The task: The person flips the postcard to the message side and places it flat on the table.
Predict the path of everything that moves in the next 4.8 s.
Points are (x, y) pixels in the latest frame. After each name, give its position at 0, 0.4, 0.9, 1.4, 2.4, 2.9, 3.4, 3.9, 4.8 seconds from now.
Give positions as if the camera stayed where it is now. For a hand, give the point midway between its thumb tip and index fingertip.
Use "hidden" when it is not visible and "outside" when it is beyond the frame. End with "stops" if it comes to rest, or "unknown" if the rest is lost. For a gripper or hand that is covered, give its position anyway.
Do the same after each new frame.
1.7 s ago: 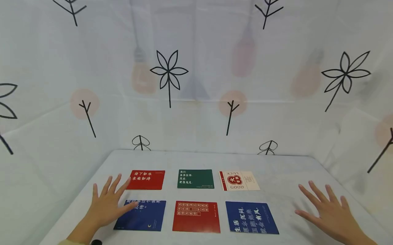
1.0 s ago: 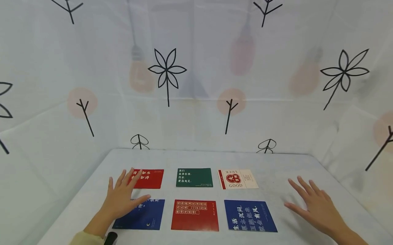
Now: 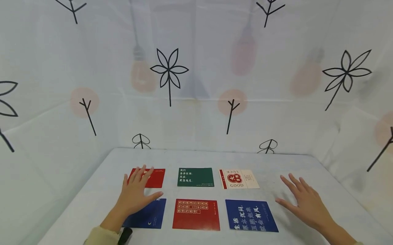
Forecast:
left hand: (162, 182) (167, 181) (172, 180) (179, 178) (190, 177) (198, 175) (206, 175) (213, 175) (226, 175)
right hand: (285, 188) (281, 188) (274, 186) (270, 182) (263, 178) (263, 176) (262, 176) (260, 175) (254, 172)

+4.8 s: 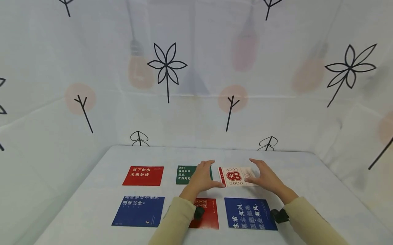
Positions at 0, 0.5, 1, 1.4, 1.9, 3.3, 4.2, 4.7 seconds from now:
left hand: (225, 174) (229, 173) (234, 176) (229, 176) (228, 177) (227, 170) stops
right hand: (254, 170) (254, 169) (254, 174) (256, 175) (256, 176) (258, 171) (263, 173) (266, 171)

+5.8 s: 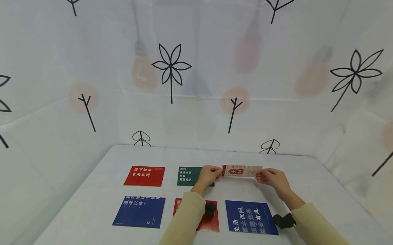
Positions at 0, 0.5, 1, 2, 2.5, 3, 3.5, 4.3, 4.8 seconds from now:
right hand: (267, 171) (267, 171) (267, 173) (267, 174) (267, 174) (268, 176) (267, 178) (266, 181) (266, 182)

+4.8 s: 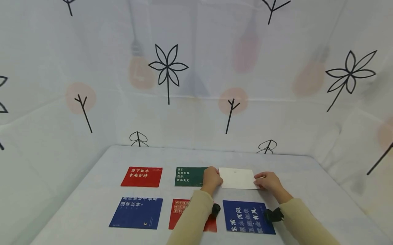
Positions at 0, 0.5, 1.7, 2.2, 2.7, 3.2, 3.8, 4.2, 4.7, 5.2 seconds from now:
left hand: (226, 180) (227, 180) (230, 180) (231, 183) (231, 189) (232, 196) (231, 204) (232, 208) (232, 211) (232, 212)
right hand: (263, 182) (263, 182) (266, 181) (266, 183) (266, 190) (267, 198) (267, 206) (269, 212) (272, 214) (272, 214)

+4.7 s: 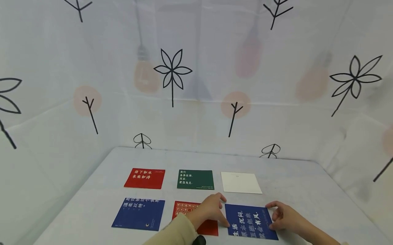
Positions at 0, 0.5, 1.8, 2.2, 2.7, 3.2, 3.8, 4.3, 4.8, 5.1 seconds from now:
blue postcard with large white Chinese lettering: (251, 222) (250, 222) (250, 215) (252, 211) (253, 209) (254, 207) (256, 207) (256, 210) stops
left hand: (234, 214) (234, 215) (234, 210) (235, 208) stops
right hand: (275, 219) (275, 219) (276, 217) (280, 212) (282, 209) (283, 209) (284, 210) (281, 210) stops

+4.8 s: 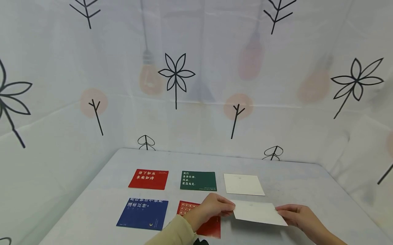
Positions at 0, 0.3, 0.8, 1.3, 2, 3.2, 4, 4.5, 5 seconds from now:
blue postcard with large white Chinese lettering: (258, 212) (257, 213) (256, 215) (255, 217) (254, 219) stops

